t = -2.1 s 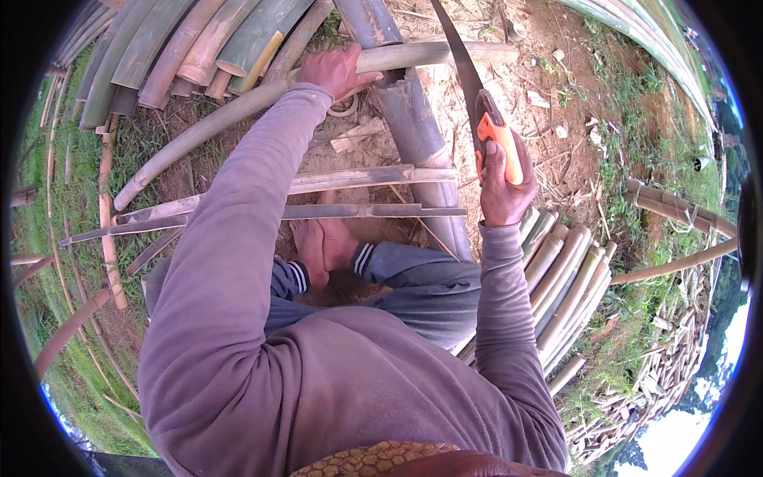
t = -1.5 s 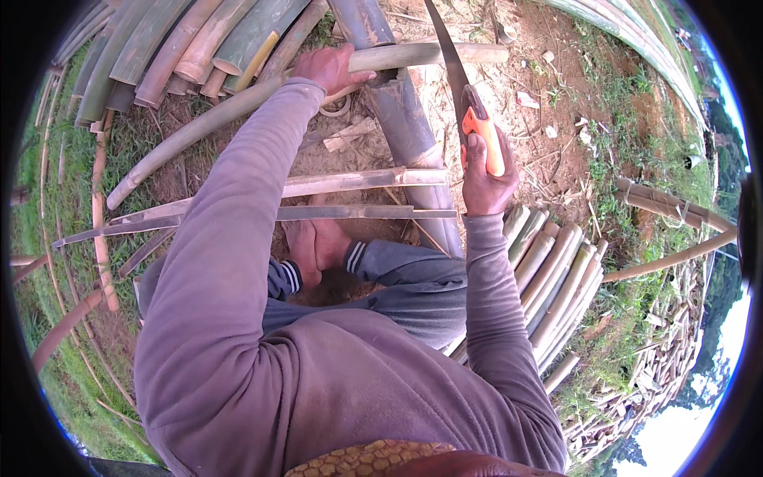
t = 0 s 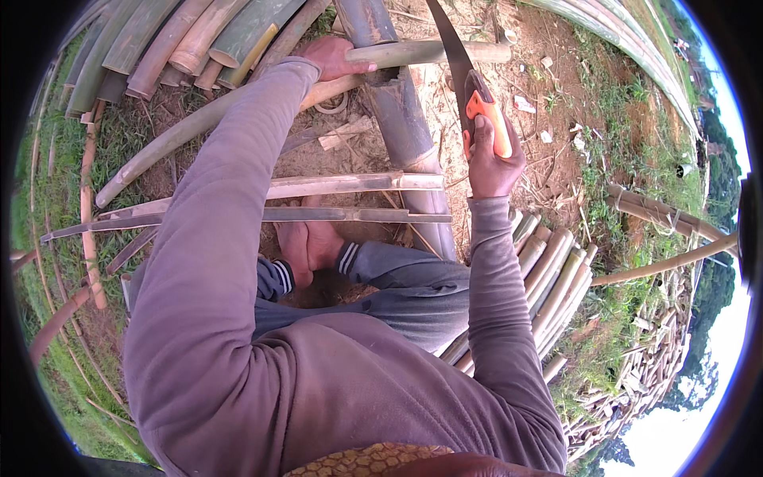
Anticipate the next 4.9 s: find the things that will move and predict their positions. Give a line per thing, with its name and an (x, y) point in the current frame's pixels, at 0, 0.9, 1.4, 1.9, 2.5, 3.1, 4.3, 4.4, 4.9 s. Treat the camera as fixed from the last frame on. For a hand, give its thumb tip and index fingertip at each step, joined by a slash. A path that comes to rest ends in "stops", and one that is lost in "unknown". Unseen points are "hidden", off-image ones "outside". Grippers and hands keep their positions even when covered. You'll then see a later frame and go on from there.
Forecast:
hand saw with orange handle: (464, 74) (459, 61) (465, 85) (479, 125) (440, 62) (461, 150) (454, 124) (432, 60) (447, 101)
pale grey-green bamboo pole: (244, 98) (252, 94) (247, 97) (240, 101) (238, 103) (239, 102) (224, 107) (226, 107) (205, 117)
left hand: (371, 68)/(350, 58) (348, 78)/(339, 57) (345, 82)/(342, 59) (345, 85)/(344, 61) (318, 88)/(325, 60) (326, 77)/(328, 62) (326, 88)/(333, 63) (327, 87)/(334, 62) (324, 87)/(332, 69)
right hand: (479, 132)/(489, 122) (480, 112)/(490, 100) (489, 134)/(500, 119) (503, 176)/(511, 156) (467, 100)/(476, 88) (484, 226)/(502, 198) (479, 183)/(490, 163) (461, 116)/(469, 102) (475, 153)/(484, 134)

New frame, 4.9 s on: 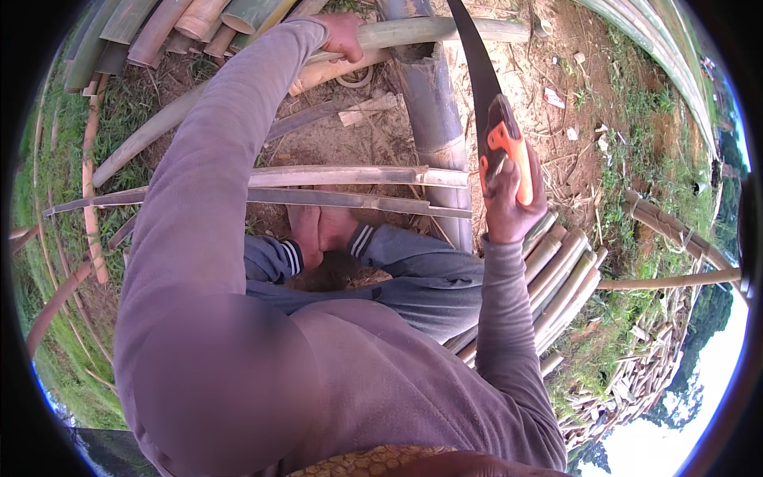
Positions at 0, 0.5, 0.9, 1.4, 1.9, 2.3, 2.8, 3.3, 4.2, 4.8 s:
hand saw with orange handle: (486, 89) (478, 37) (495, 84) (479, 47) (473, 31) (481, 61) (481, 52) (473, 30) (486, 94) (478, 52)
pale grey-green bamboo pole: (215, 86) (247, 72) (252, 69) (249, 69) (240, 72) (213, 82) (255, 64) (249, 65) (215, 81) (214, 81)
left hand: (348, 59)/(357, 40) (359, 48)/(365, 26) (361, 40)/(365, 26) (362, 42)/(368, 19) (360, 52)/(370, 21) (356, 51)/(365, 35) (364, 40)/(366, 24) (367, 49)/(372, 28) (368, 55)/(363, 33) (361, 53)/(365, 37)
right hand: (512, 150)/(522, 130) (508, 99)/(519, 81) (527, 159)/(537, 140) (506, 119)/(519, 104) (500, 99)/(512, 86) (508, 124)/(523, 107) (508, 122)/(519, 105) (499, 90)/(509, 78) (506, 160)/(525, 141) (500, 122)/(520, 104)

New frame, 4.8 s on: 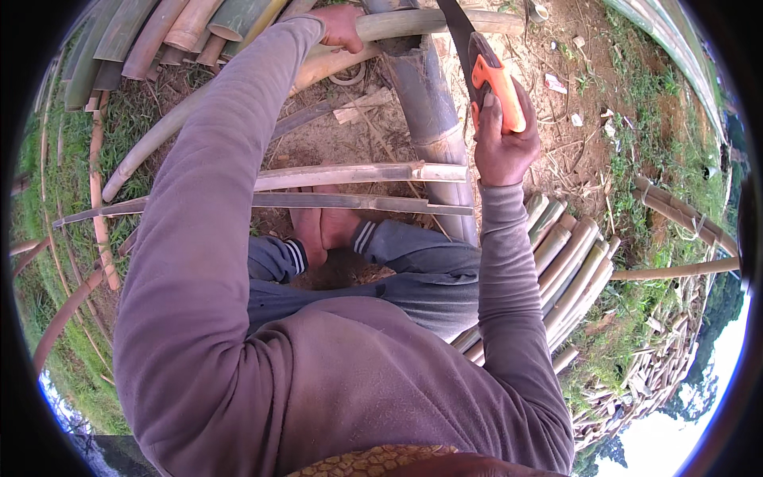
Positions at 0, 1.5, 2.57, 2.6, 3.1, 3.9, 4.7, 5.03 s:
hand saw with orange handle: (465, 38) (470, 71) (471, 72) (471, 69) (451, 54) (531, 142) stops
pale grey-green bamboo pole: (210, 89) (224, 85) (230, 84) (228, 84) (243, 73) (246, 75) (330, 33) (296, 16)
short bamboo offcut: hidden hidden hidden hidden (485, 45) (485, 45) (590, 267) hidden
left hand: (351, 50)/(355, 34) (350, 51)/(357, 18) (371, 52)/(360, 23) (371, 51)/(360, 24) (359, 46)/(356, 25) (353, 50)/(340, 31) (333, 44)/(335, 19) (330, 21)/outside
right hand: (492, 108)/(512, 88) (488, 143)/(509, 122) (489, 147)/(511, 126) (487, 144)/(509, 124) (473, 91)/(487, 78) (468, 92)/(499, 79) (565, 263)/(585, 253) (595, 471)/outside

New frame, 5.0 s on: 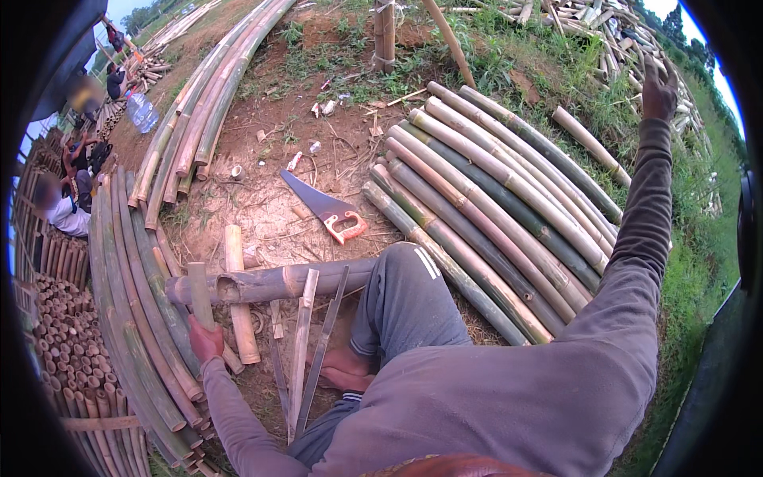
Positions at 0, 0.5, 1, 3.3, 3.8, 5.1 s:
pale grey-green bamboo pole: (207, 340) (216, 332) (240, 312) hidden hidden hidden
right hand: (646, 57)/(662, 59) (268, 314)/(246, 277) (328, 300)/(293, 259) outside/(88, 371) (144, 370)/(113, 278) (367, 293)/(363, 279)

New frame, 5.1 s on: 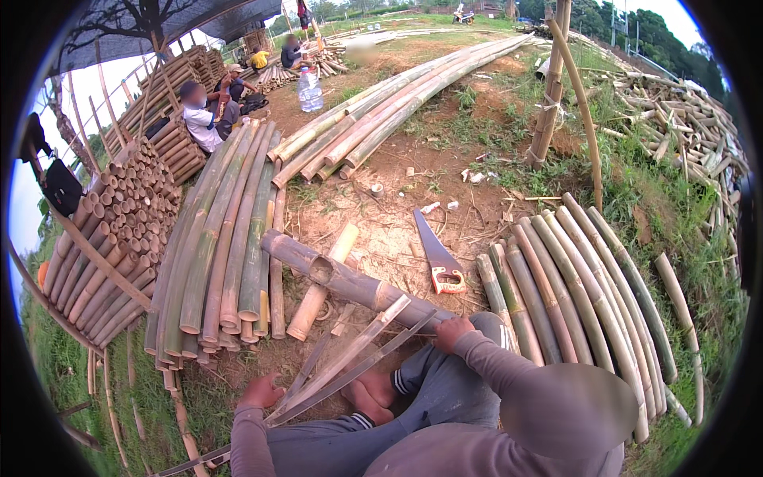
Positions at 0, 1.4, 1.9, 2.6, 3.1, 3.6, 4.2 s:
hand saw with orange handle: (438, 253) (438, 253) (438, 253) (438, 253) (437, 254) (379, 205) (390, 179)
left hand: (284, 393)/(277, 377) (285, 395)/(279, 380) (281, 395)/(275, 380) (240, 431)/(224, 418) (272, 440)/(244, 431) (272, 433)/(247, 427) (273, 429)/(247, 426)
right hand: (435, 342)/(439, 330) (314, 197)/(317, 176) (444, 327)/(455, 315) (452, 300)/(454, 296) (435, 298)/(449, 280) (397, 239)/(402, 231) (400, 198)/(406, 192)

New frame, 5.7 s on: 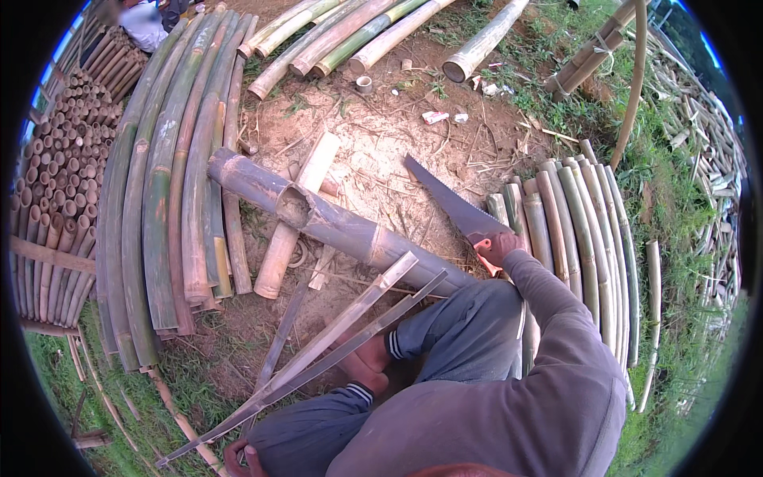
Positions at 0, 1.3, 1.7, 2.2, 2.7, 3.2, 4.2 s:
long green bamboo pole: (491, 35) (502, 98) (412, 233) (358, 250) (231, 305) (264, 313) (228, 305)
pale split bamboo strip: (328, 334) (328, 334) (328, 334) (328, 334) (328, 334) (293, 368) (286, 370)
left hand: (250, 439)/(235, 435) (302, 374)/(269, 331) (271, 396)/(256, 383) (214, 445)/(210, 439) (205, 450)/(213, 419) (192, 428)/(202, 424) (233, 409)/(239, 416)
right hand: (479, 243)/(491, 236) (451, 221)/(400, 207) (321, 410)/(319, 396) (450, 115)/(426, 120) (210, 354)/(222, 343) (368, 310)/(350, 291) (367, 319)/(351, 304)

